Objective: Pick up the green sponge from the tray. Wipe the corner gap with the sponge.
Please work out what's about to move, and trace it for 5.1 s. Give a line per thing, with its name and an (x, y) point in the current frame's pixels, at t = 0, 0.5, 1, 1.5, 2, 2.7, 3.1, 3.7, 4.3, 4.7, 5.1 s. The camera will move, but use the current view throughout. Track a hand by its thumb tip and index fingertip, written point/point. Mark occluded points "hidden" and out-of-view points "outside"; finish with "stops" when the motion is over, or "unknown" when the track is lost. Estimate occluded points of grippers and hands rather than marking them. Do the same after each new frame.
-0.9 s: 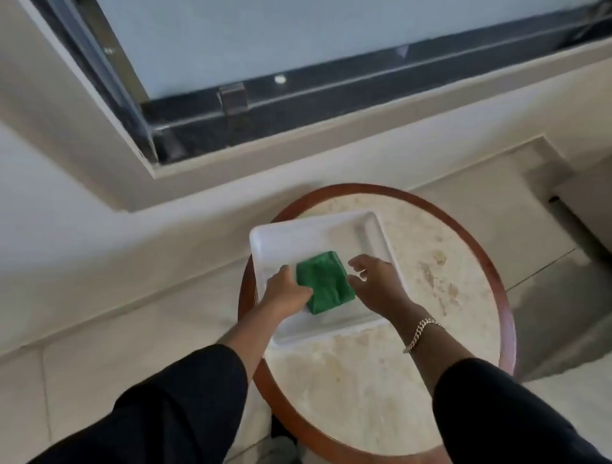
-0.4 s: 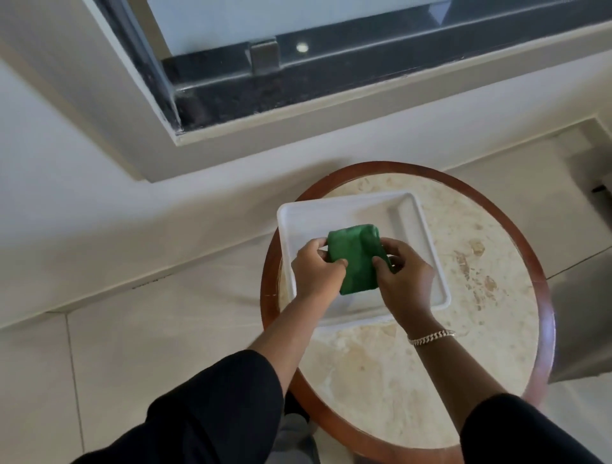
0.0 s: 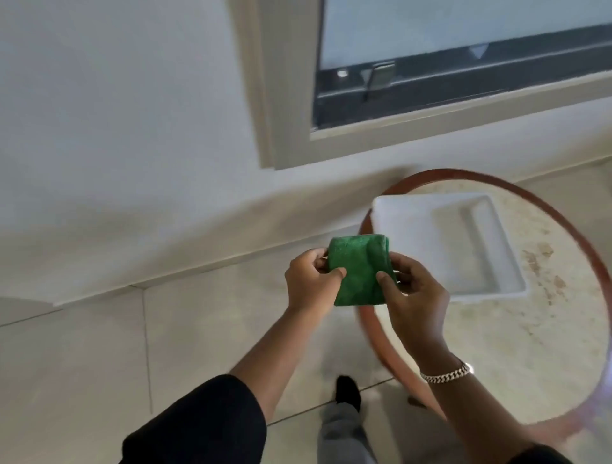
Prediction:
green sponge cloth: (361, 270) (201, 328) (212, 302) (211, 293) (231, 277) (206, 284) (217, 280) (209, 281) (231, 273) (201, 282) (199, 283)
left hand: (342, 271)/(338, 254) (192, 332)/(189, 320) (187, 310)/(189, 303) (188, 313)/(178, 297) (190, 313)/(176, 297) (192, 312)/(178, 295) (191, 310)/(176, 294) (185, 311)/(172, 293) (186, 311)/(172, 293) (185, 312)/(172, 293) (176, 316)/(164, 297)
right hand: (382, 277)/(386, 257) (213, 326)/(214, 314) (222, 299)/(221, 291) (203, 302)/(208, 287) (222, 281)/(231, 275) (199, 289)/(201, 282) (211, 282)/(215, 276) (202, 287)/(204, 279) (228, 279)/(229, 272) (200, 290)/(201, 283) (193, 289)/(197, 283)

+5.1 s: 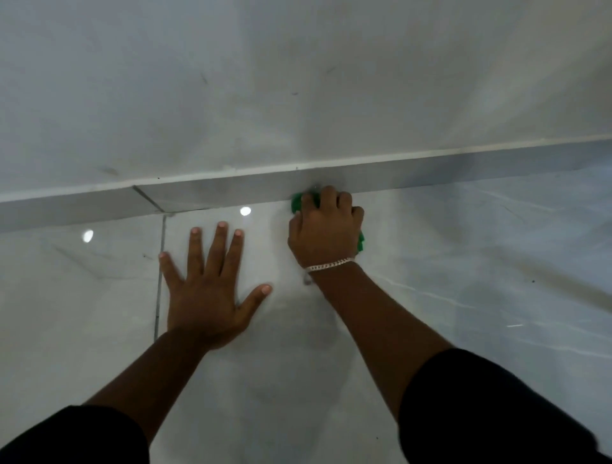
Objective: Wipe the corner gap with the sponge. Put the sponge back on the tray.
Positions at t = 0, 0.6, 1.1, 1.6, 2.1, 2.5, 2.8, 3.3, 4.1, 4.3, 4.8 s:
green sponge cloth: (323, 214) (314, 214) (323, 212) (305, 214) (289, 221) (377, 205) (286, 212) (317, 220) hidden hidden hidden
right hand: (308, 226)/(317, 215) (309, 229)/(313, 217) (319, 227)/(324, 217) (301, 227)/(304, 218) (276, 229)/(280, 218) (370, 201)/(376, 193) (275, 217)/(279, 204) (310, 241)/(307, 212) unknown

